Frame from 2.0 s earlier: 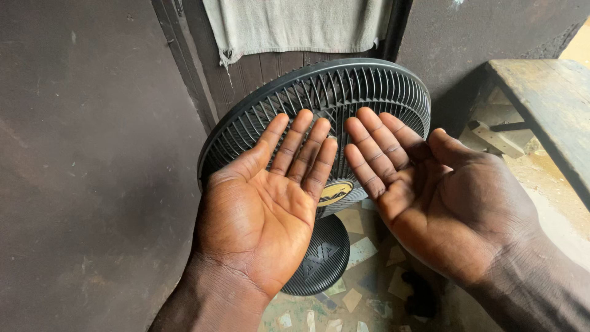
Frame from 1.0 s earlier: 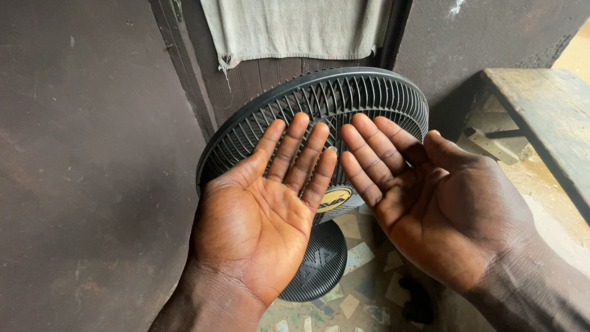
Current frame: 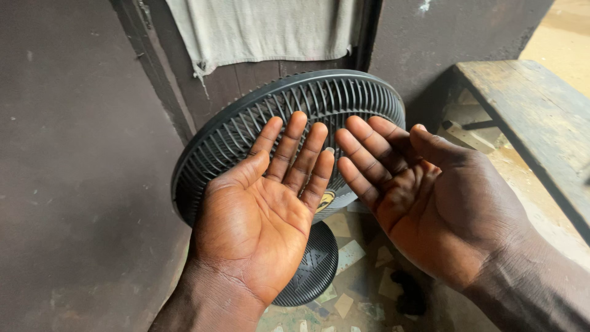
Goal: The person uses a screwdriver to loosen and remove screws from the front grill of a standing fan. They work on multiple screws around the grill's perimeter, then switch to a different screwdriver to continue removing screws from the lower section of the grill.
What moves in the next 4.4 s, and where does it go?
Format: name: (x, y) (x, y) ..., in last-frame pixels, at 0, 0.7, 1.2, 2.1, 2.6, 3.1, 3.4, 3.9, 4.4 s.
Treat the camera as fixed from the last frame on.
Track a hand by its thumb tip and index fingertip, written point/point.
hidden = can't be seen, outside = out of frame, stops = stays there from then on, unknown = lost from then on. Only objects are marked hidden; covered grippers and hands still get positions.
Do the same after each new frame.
black-handled screwdriver: hidden outside outside outside outside outside (547, 131) (400, 139) (329, 135)
left hand: (259, 142)/(285, 116) (420, 134)/(443, 118) (418, 123)/(437, 110) (432, 102)/(440, 103) (450, 103)/(454, 104) (454, 93)/(458, 98) (439, 91)/(440, 97) (347, 122)/(343, 127) (265, 118)/(261, 119)
right hand: (423, 123)/(374, 120) (530, 173)/(501, 175) (497, 310)/(494, 315) (552, 136)/(535, 142) outside outside (510, 160)/(498, 164) (385, 169)/(382, 170) (346, 143)/(343, 174)

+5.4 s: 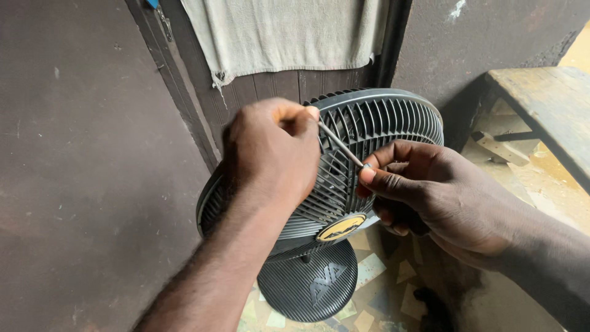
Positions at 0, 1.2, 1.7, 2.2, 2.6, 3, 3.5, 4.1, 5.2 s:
black-handled screwdriver: (368, 169) (376, 207) (374, 227) (385, 223) (379, 228) (377, 225) (370, 221) (349, 172) (364, 160)
black standing fan: (323, 177) (323, 177) (323, 177) (323, 177) (323, 177) (323, 177) (323, 177) (313, 184) (334, 173)
left hand: (306, 123)/(308, 136) (328, 184)/(340, 181) (338, 243)/(349, 208) (346, 227)/(327, 224) (348, 226)/(343, 224) (351, 221)/(342, 224) (345, 213)/(344, 192) (301, 128)/(295, 112) (318, 126)/(307, 124)
right hand: (365, 174)/(361, 182) (372, 208)/(366, 209) (373, 233)/(369, 215) (386, 224)/(386, 221) (379, 226)/(383, 230) (378, 222)/(383, 227) (371, 228)/(369, 218) (363, 163)/(354, 178) (374, 161)/(365, 175)

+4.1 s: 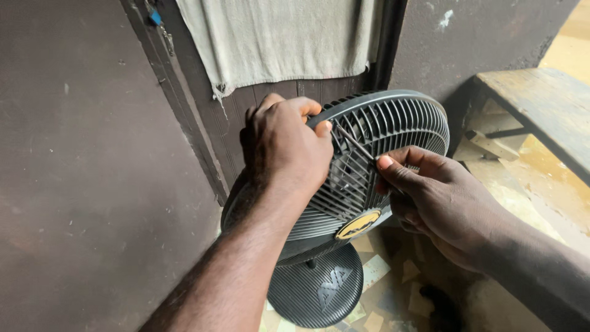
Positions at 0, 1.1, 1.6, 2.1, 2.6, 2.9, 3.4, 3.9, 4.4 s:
black-handled screwdriver: (379, 161) (388, 155) (378, 161) (380, 163) (378, 165) (374, 158) (370, 154) (374, 156) (369, 148)
black standing fan: (337, 177) (357, 165) (337, 166) (349, 168) (352, 173) (351, 171) (351, 173) (348, 166) (352, 169)
left hand: (323, 126)/(316, 111) (338, 123)/(327, 122) (338, 121)/(332, 116) (337, 128)/(333, 127) (340, 132)/(337, 124) (335, 132)/(336, 126) (329, 126)/(331, 119) stops
right hand: (384, 155)/(375, 170) (393, 153)/(384, 167) (382, 161)/(374, 175) (386, 163)/(376, 175) (390, 168)/(381, 183) (385, 149)/(358, 156) (370, 163)/(359, 153) (373, 170)/(363, 150) (369, 146)/(352, 138)

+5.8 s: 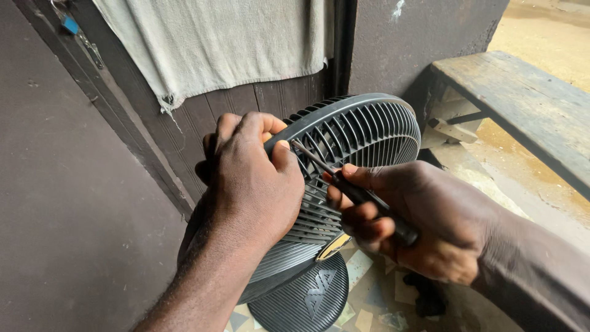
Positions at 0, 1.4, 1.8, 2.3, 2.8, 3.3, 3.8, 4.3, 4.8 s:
black-handled screwdriver: (345, 184) (347, 179) (340, 162) (340, 178) stops
right hand: (351, 176)/(332, 186) (348, 157)/(331, 181) (351, 170)/(346, 175) (351, 181)/(347, 193) (350, 173)/(348, 192) (342, 170)/(336, 195) (346, 176)/(343, 197) (329, 176)/(339, 190) (337, 181)/(340, 192)

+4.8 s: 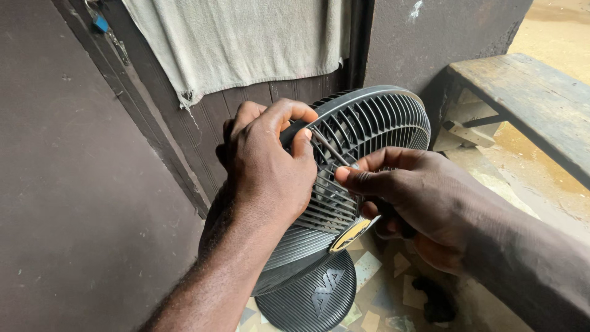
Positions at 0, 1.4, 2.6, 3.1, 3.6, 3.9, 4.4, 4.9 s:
black-handled screwdriver: (356, 170) (353, 181) (386, 144) (362, 147) (380, 177) (368, 176) (362, 172) (361, 166)
left hand: (305, 140)/(310, 128) (300, 139)/(299, 134) (297, 141)/(297, 128) (307, 136)/(302, 136) (299, 136)/(293, 138) (301, 149)/(298, 152) (307, 145)/(304, 154) (308, 145)/(306, 146)
right hand: (352, 174)/(354, 185) (354, 189)/(355, 179) (340, 151)/(338, 167) (360, 153)/(347, 152) (399, 173)/(387, 183) (381, 168)/(373, 179) (377, 163)/(369, 174) (366, 171)/(364, 169)

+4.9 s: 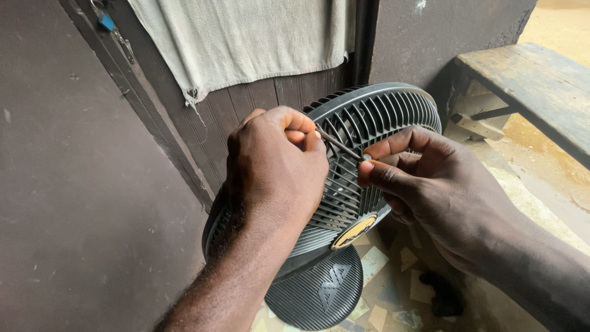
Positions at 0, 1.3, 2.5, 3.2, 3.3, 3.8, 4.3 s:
black-handled screwdriver: (367, 160) (366, 165) (375, 160) (363, 162) (365, 166) (386, 178) (420, 164)
black standing fan: (329, 181) (329, 181) (351, 181) (348, 176) (348, 176) (350, 175) (347, 182)
left hand: (313, 140)/(311, 140) (316, 127)/(310, 151) (314, 130)/(305, 151) (298, 129)/(300, 151) (299, 131)/(300, 150) (294, 119)/(294, 144) (297, 130)/(296, 152)
right hand: (372, 165)/(370, 163) (361, 171)/(364, 168) (380, 182)/(384, 159) (372, 191)/(375, 171) (370, 194)/(373, 172) (402, 207)/(400, 191) (424, 189)/(428, 173)

